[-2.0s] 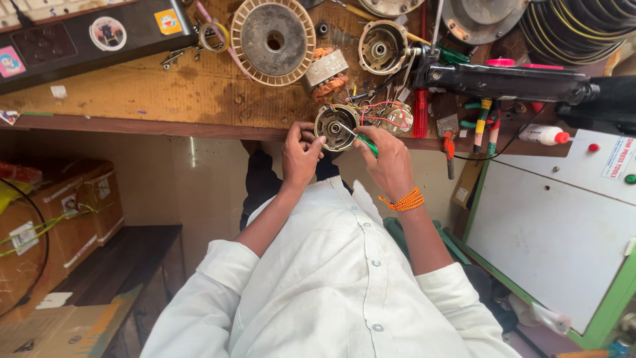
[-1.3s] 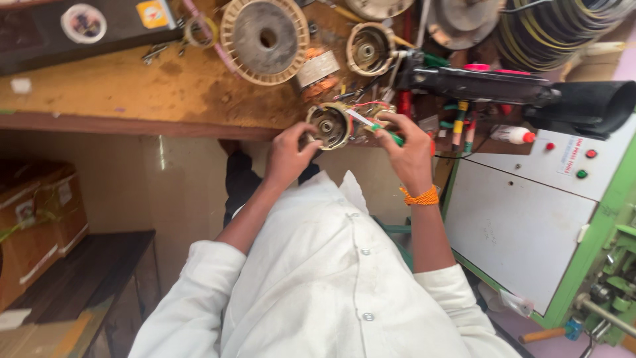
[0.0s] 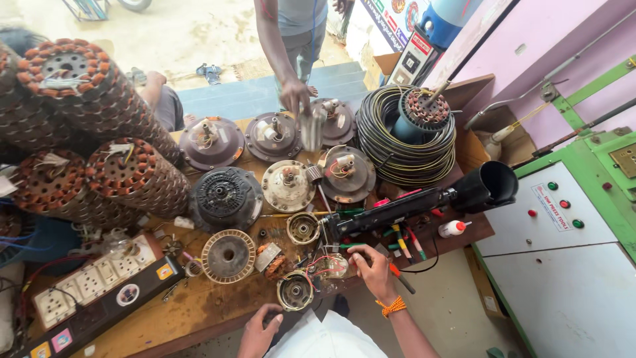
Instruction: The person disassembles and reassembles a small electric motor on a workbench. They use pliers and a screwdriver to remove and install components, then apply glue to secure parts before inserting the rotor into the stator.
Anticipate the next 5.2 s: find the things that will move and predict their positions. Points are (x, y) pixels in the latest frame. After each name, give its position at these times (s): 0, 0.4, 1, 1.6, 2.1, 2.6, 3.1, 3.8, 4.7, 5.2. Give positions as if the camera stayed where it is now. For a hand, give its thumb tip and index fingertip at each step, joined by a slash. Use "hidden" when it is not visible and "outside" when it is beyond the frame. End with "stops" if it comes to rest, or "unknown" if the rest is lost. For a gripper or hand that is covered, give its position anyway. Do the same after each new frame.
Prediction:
green-handled screwdriver: (348, 246) (335, 271) stops
steel rod punch: hidden hidden hidden hidden hidden hidden hidden (490, 254) (353, 321) (296, 309)
round motor housing with attached wires: (295, 290) (295, 290) (295, 290) (295, 290) (295, 290) (295, 290) (295, 290) (295, 290) (295, 290) (276, 335)
right hand: (355, 256)/(349, 253) (333, 288)/(327, 284) (373, 334)/(369, 329) (467, 346)/(461, 340) (593, 221)/(586, 217) outside (626, 209)/(621, 208) (524, 246)/(512, 244) (350, 316)/(348, 318) (284, 322)/(283, 319)

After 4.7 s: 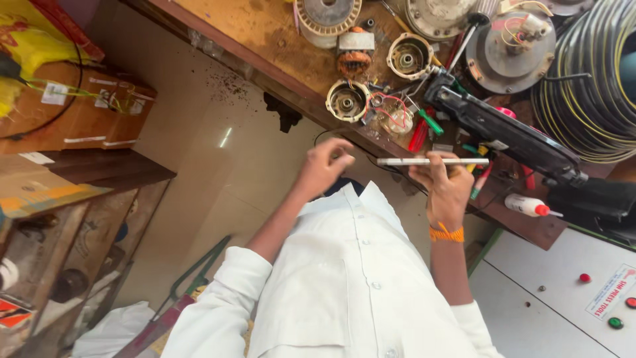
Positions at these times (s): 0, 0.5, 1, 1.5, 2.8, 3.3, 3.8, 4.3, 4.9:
steel rod punch: (432, 161) (400, 104) (365, 104) (374, 108) (378, 101) (369, 99) (362, 88) (365, 84) (355, 80)
pliers with taped yellow and red handles: (479, 177) (479, 177) (479, 177) (479, 177) (479, 177) (479, 177) (479, 177) (479, 177) (493, 168)
round motor housing with attached wires: (348, 100) (356, 108) (357, 105) (355, 105) (366, 108) stops
left hand: (354, 161)/(353, 147) (343, 113)/(341, 97) (346, 112)/(350, 91) (346, 111)/(354, 87) (321, 106)/(324, 103) (333, 105)/(337, 87) (359, 90)/(366, 82) (359, 86)/(366, 80) (354, 82)/(362, 76)
right hand: (436, 155)/(429, 156) (381, 102)/(382, 99) (356, 102)/(359, 96) (367, 104)/(369, 100) (368, 98)/(370, 97) (358, 97)/(363, 93) (381, 106)/(390, 98) (504, 206)/(500, 202) (475, 173)/(517, 169)

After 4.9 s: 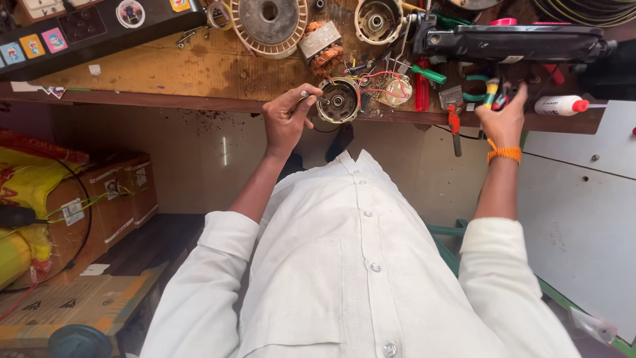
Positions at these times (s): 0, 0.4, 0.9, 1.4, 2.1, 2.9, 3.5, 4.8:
steel rod punch: (313, 96) (322, 100) (322, 103) (321, 105) (349, 75) (356, 87) (356, 85) (300, 131)
pliers with taped yellow and red handles: (497, 93) (471, 154) (345, 138) (386, 145) (480, 143) (479, 130) (387, 115) (463, 155)
left hand: (314, 98)/(318, 89) (326, 104)/(331, 96) (334, 111)/(334, 99) (324, 105)/(324, 94) (350, 83)/(354, 74) (355, 95)/(357, 81) (354, 95)/(356, 83) (321, 116)/(312, 109)
right hand: (480, 108)/(524, 83) (469, 177)/(461, 143) (354, 168)/(355, 110) (373, 167)/(390, 118) (446, 155)/(470, 134) (412, 157)/(462, 103) (382, 150)/(402, 104) (438, 167)/(456, 147)

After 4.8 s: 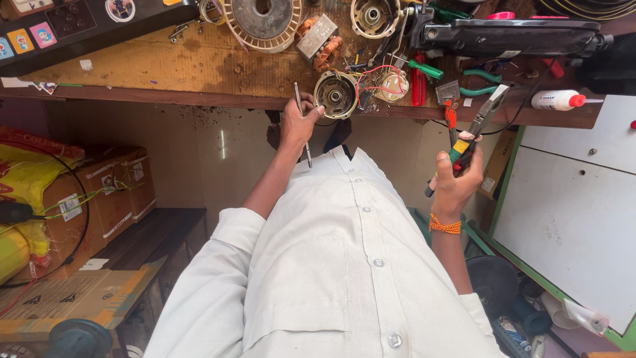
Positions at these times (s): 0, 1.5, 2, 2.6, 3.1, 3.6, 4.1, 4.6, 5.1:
steel rod punch: (302, 124) (316, 99) (318, 107) (338, 117) (340, 110) (343, 102) (301, 114) (282, 119) (322, 139)
pliers with taped yellow and red handles: (467, 142) (487, 150) (494, 150) (442, 134) (377, 145) (421, 153) (484, 134) (498, 94) (491, 103)
left hand: (323, 109)/(313, 102) (323, 94)/(319, 96) (327, 103)/(323, 104) (336, 113)/(343, 111) (347, 122)/(358, 117) (343, 105)/(351, 99) (301, 106)/(301, 100) (255, 101)/(270, 101) (299, 113)/(316, 118)
right hand: (442, 154)/(460, 134) (460, 156)/(480, 142) (464, 156)/(485, 143) (416, 155)/(430, 132) (378, 169)/(397, 137) (403, 167)/(428, 128) (465, 148)/(483, 131) (499, 93)/(512, 89) (335, 168)/(330, 145)

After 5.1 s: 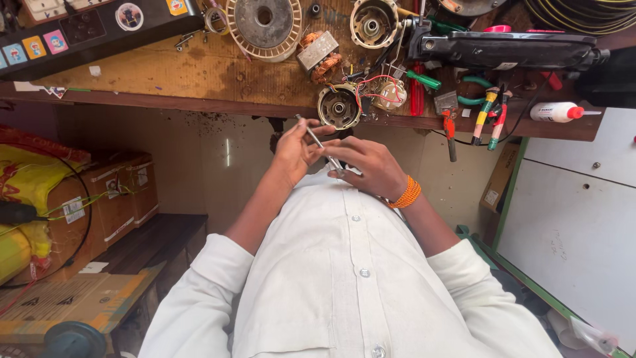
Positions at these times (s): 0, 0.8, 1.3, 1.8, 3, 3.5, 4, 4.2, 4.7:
steel rod punch: (320, 144) (401, 111) (362, 120) (338, 100) (352, 116) (365, 118) (341, 118) (343, 118) (353, 118)
left hand: (299, 117)/(315, 123) (328, 118)/(319, 116) stops
right hand: (332, 173)/(328, 150) (410, 120)/(413, 113) (370, 119)/(372, 113) (333, 104)/(339, 99) (355, 117)/(361, 111) (370, 118)/(375, 112) (340, 123)/(345, 116) (343, 122)/(347, 115) (358, 121)/(363, 115)

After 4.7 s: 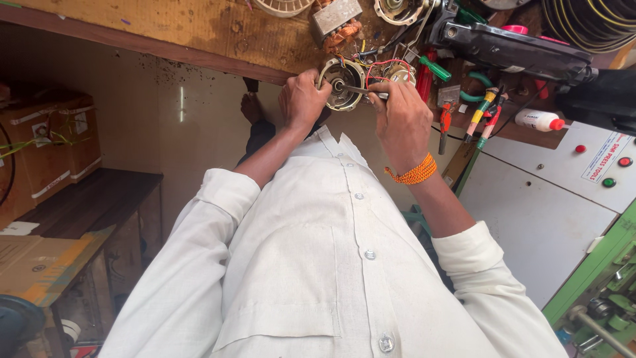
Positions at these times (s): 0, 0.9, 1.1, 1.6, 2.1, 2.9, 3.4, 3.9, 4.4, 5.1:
steel rod punch: (365, 92) (445, 84) (412, 51) outside outside outside stops
round motor housing with attached wires: (341, 84) (335, 71) (335, 71) (335, 71) (335, 71) (335, 71) (335, 71) (335, 71) (385, 5) outside
stator with copper windings: (338, 22) (338, 22) (338, 22) (338, 22) (338, 22) (338, 22) (338, 22) outside outside outside
left hand: (324, 81)/(317, 85) (314, 82)/(307, 95) (288, 93)/(282, 104) (193, 96)/(194, 103) (196, 109)/(196, 115) (304, 112)/(296, 90) (326, 114)/(322, 113) (335, 104)/(331, 101) (342, 53)/(338, 42) (427, 34)/outside
right hand: (370, 95)/(376, 90) (503, 112)/(485, 101) (441, 91)/(434, 78) outside outside (424, 88)/(412, 81) outside outside outside outside

